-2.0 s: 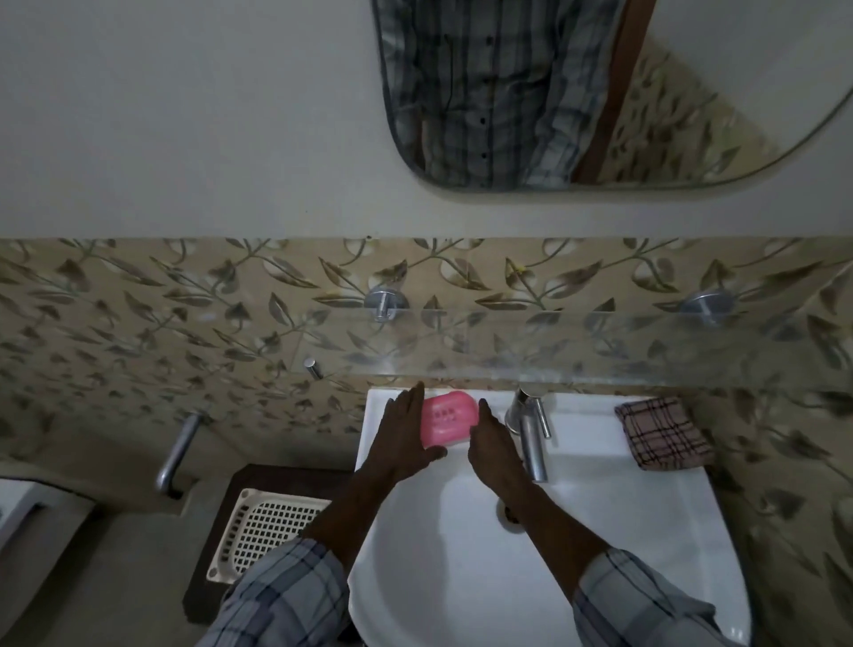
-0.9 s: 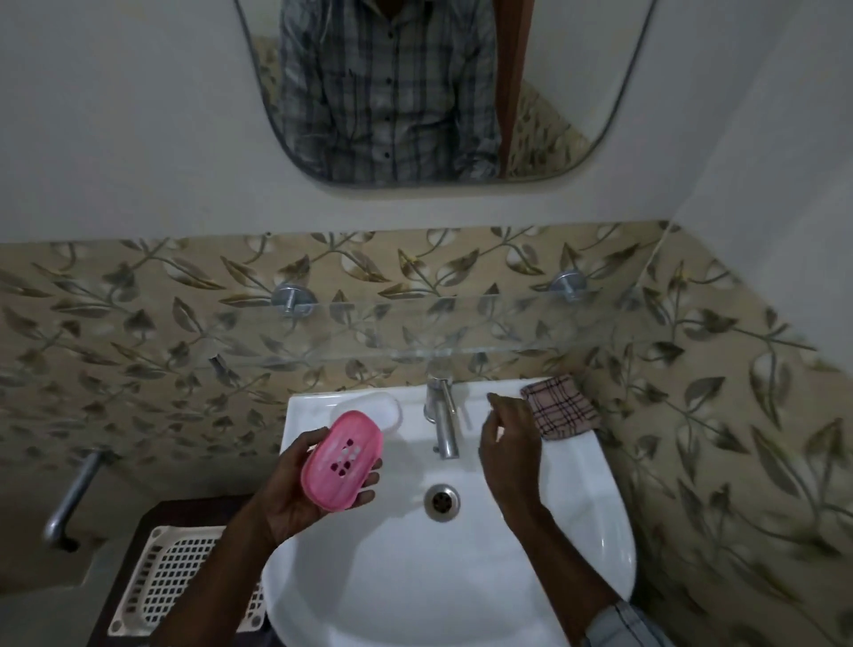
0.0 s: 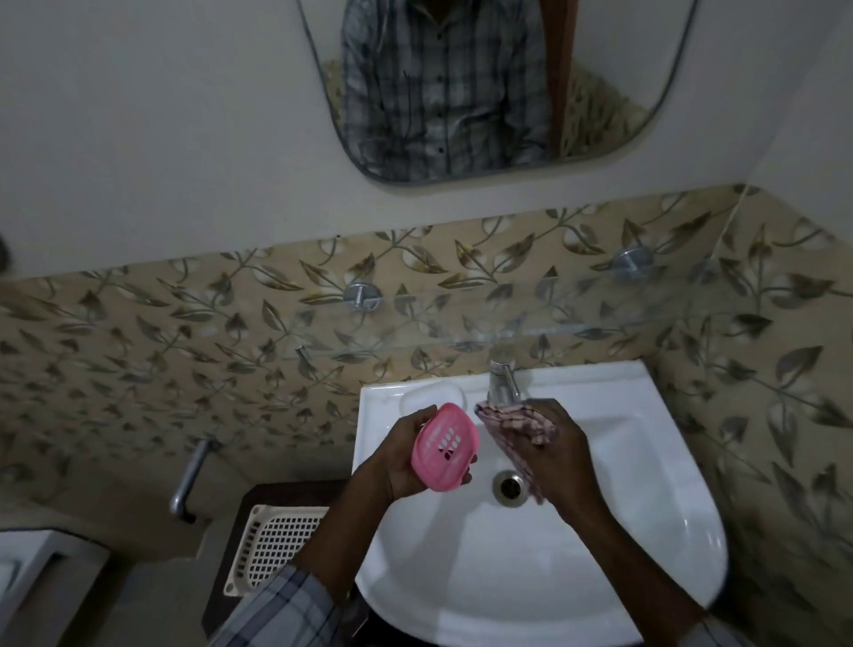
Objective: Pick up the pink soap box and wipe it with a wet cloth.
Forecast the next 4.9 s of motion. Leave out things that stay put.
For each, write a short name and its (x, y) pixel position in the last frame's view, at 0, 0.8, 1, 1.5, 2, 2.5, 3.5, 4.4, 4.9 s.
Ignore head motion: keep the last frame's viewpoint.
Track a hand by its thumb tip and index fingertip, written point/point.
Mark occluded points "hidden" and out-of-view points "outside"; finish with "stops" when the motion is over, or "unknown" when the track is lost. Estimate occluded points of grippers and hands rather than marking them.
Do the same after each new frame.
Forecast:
pink soap box: (445, 447) (452, 451) (450, 453) (437, 445) (439, 410) (437, 407) (424, 427) (423, 443) (429, 428)
pink checked cloth: (520, 431) (446, 449) (451, 449) (473, 450) (455, 464) (450, 463) (433, 465) (446, 434) (459, 432)
left hand: (444, 408)/(472, 436) (462, 417)/(488, 437) (460, 418)/(485, 435) (445, 408)/(471, 432) (432, 381)/(444, 389) (432, 386)/(453, 390) (412, 394)/(440, 411) (415, 418)/(432, 410) (379, 400)/(426, 427)
right hand: (503, 430)/(502, 411) (467, 442)/(447, 427) (473, 449)/(450, 433) (481, 454)/(458, 449) (455, 450)/(446, 444) (451, 442)/(443, 431) (451, 473)/(422, 446) (438, 417)/(432, 413) (430, 449)/(447, 426)

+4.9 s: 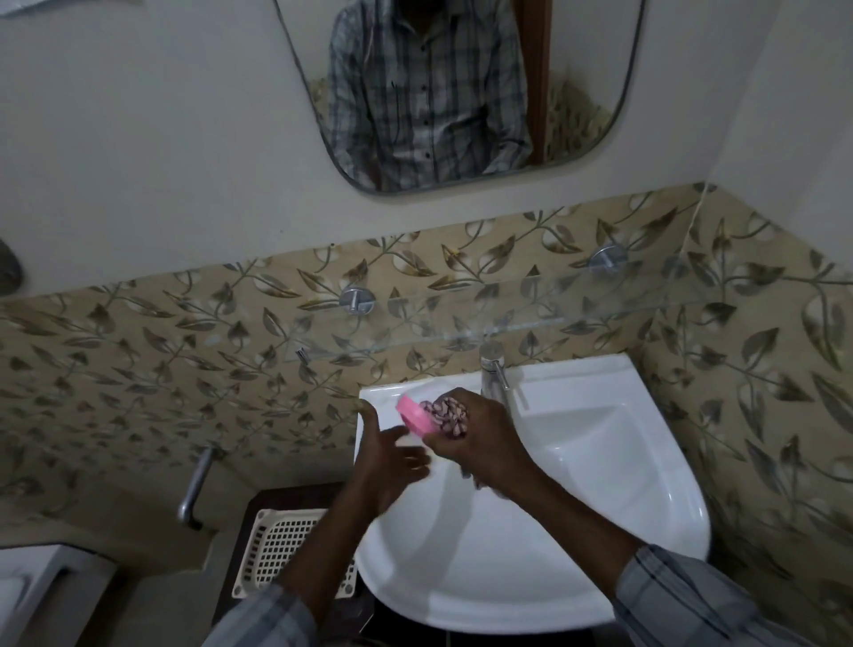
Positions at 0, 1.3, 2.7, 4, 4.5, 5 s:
pink soap box: (421, 419) (416, 421) (404, 428) (418, 439) stops
pink checked cloth: (449, 420) (454, 416) (400, 418) (428, 411) (435, 429) (435, 422)
left hand: (374, 397)/(421, 422) (386, 399)/(418, 402) (390, 407)/(430, 400) (416, 403)/(448, 407) (403, 411)/(441, 421) (409, 399)/(444, 413)
right hand: (422, 438)/(438, 416) (468, 412)/(453, 396) (437, 459)/(407, 432) (445, 429)/(412, 394) (444, 440)/(414, 423) (450, 441)/(428, 419)

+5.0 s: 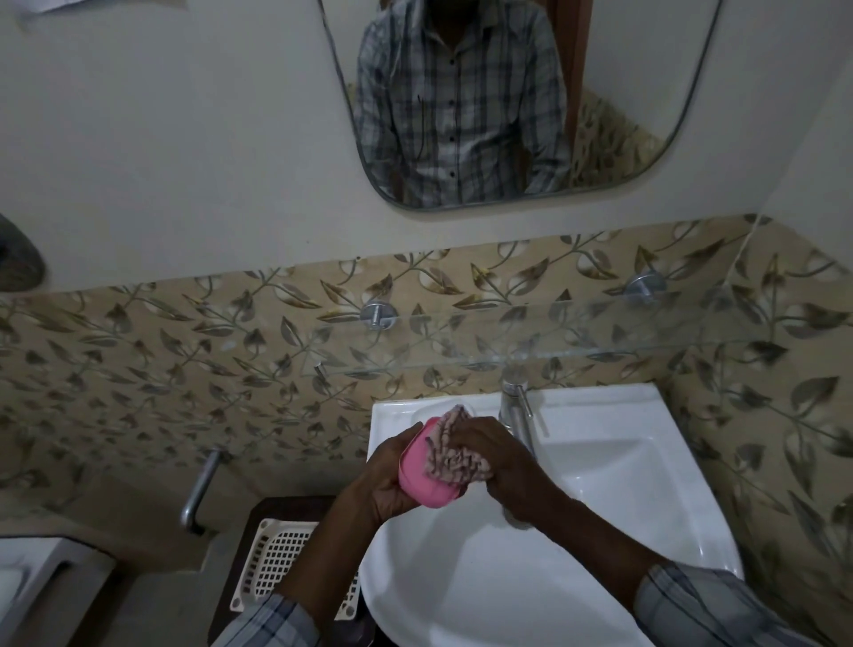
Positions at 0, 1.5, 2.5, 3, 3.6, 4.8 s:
pink soap box: (433, 463) (436, 470) (445, 443) (444, 447) (424, 461) (416, 442)
pink checked cloth: (456, 450) (435, 438) (494, 463) (460, 456) (453, 450) (521, 441)
left hand: (429, 423)/(465, 440) (420, 424)/(451, 425) (424, 419)/(427, 411) (439, 409)/(462, 429) (426, 419)/(460, 439) (408, 418)/(448, 429)
right hand: (470, 471)/(448, 446) (449, 448)/(449, 417) (461, 460)/(475, 442) (450, 461)/(447, 447) (461, 467)/(447, 457) (512, 435)/(506, 421)

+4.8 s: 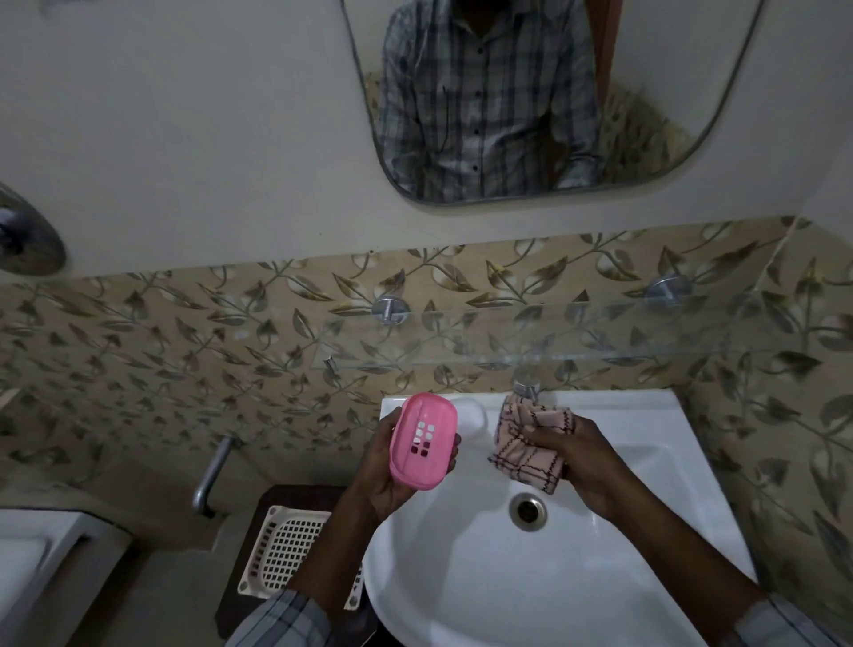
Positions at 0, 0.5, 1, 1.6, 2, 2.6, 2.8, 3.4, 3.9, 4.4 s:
pink soap box: (424, 440) (449, 433) (443, 457) (429, 437) (441, 454) (449, 458) (450, 451) (440, 433) (453, 462) (455, 447)
pink checked cloth: (530, 444) (451, 470) (469, 476) (449, 465) (475, 470) (488, 441) (476, 456) (501, 432) (487, 461) (458, 471)
left hand: (417, 416)/(456, 428) (427, 414)/(461, 429) (422, 432)/(454, 442) (419, 423)/(452, 429) (400, 401)/(469, 427) (445, 431)/(476, 447) (445, 427)/(474, 441) (435, 415)/(465, 421) (449, 430)/(480, 448) (447, 423)/(470, 440)
right hand: (521, 438)/(516, 422) (465, 504)/(451, 467) (477, 508)/(465, 480) (431, 471)/(438, 461) (480, 481)/(472, 460) (482, 472)/(473, 461) (468, 485)/(462, 470) (499, 432)/(497, 412) (488, 494)/(466, 471) (455, 485)/(442, 462)

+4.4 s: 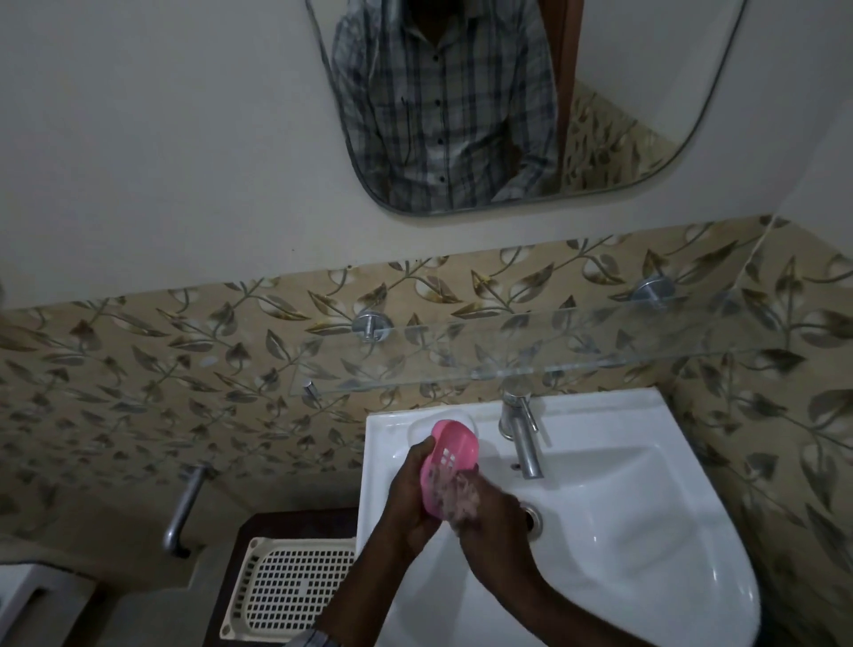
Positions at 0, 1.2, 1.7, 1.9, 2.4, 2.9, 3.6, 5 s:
pink soap box: (449, 467) (416, 478) (423, 501) (416, 478) (438, 470) (444, 483) (450, 466) (448, 480)
pink checked cloth: (456, 495) (504, 468) (509, 487) (505, 502) (458, 458) (474, 479) (464, 487) (467, 468)
left hand: (440, 443)/(464, 457) (413, 457)/(446, 463) (416, 480)/(449, 482) (405, 455)/(439, 464) (425, 447)/(471, 454) (443, 450)/(473, 454) (440, 415)/(477, 442) (445, 445)/(480, 459)
right hand: (454, 509)/(439, 487) (500, 452)/(485, 440) (503, 462)/(496, 457) (506, 479)/(476, 455) (459, 538)/(449, 482) (498, 480)/(471, 468) (482, 502)/(463, 496) (490, 477)/(476, 475)

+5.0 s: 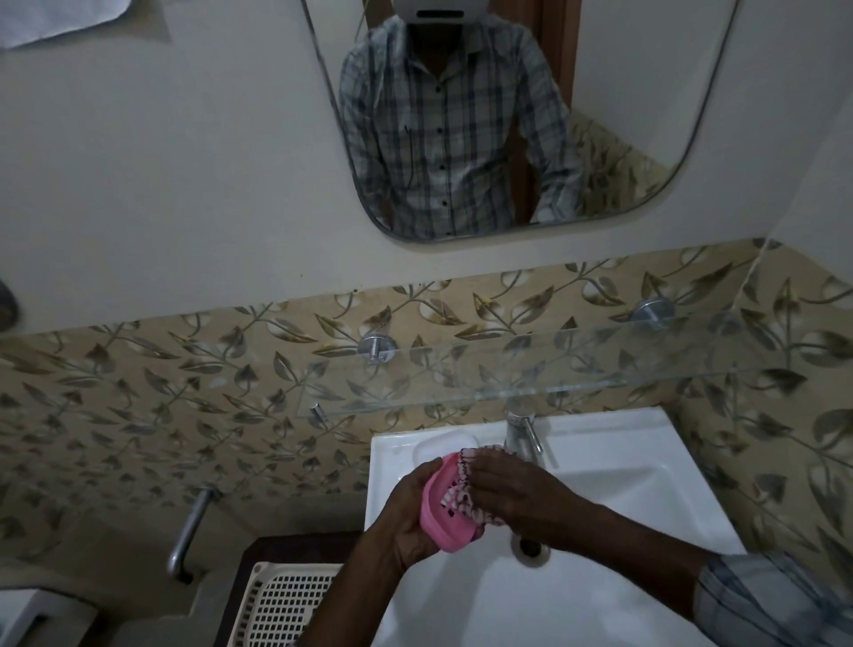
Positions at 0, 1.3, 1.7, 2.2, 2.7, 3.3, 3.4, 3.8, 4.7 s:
pink soap box: (452, 502) (448, 494) (463, 497) (458, 493) (460, 494) (459, 503) (450, 507) (475, 480) (452, 489)
pink checked cloth: (471, 490) (455, 514) (499, 445) (478, 462) (470, 472) (477, 480) (457, 487) (502, 454) (476, 477)
left hand: (448, 466)/(483, 480) (432, 455)/(479, 478) (460, 489)/(470, 485) (462, 481)/(469, 493) (463, 486)/(462, 476) (468, 498)/(477, 495) (465, 503)/(476, 503) (482, 491)/(485, 475) (446, 470)/(454, 480)
right hand: (494, 499)/(480, 497) (486, 518)/(456, 517) (487, 464)/(471, 435) (478, 476)/(456, 436) (472, 477)/(465, 443) (479, 493)/(465, 452) (475, 499)/(453, 463) (489, 469)/(489, 443) (467, 476)/(467, 478)

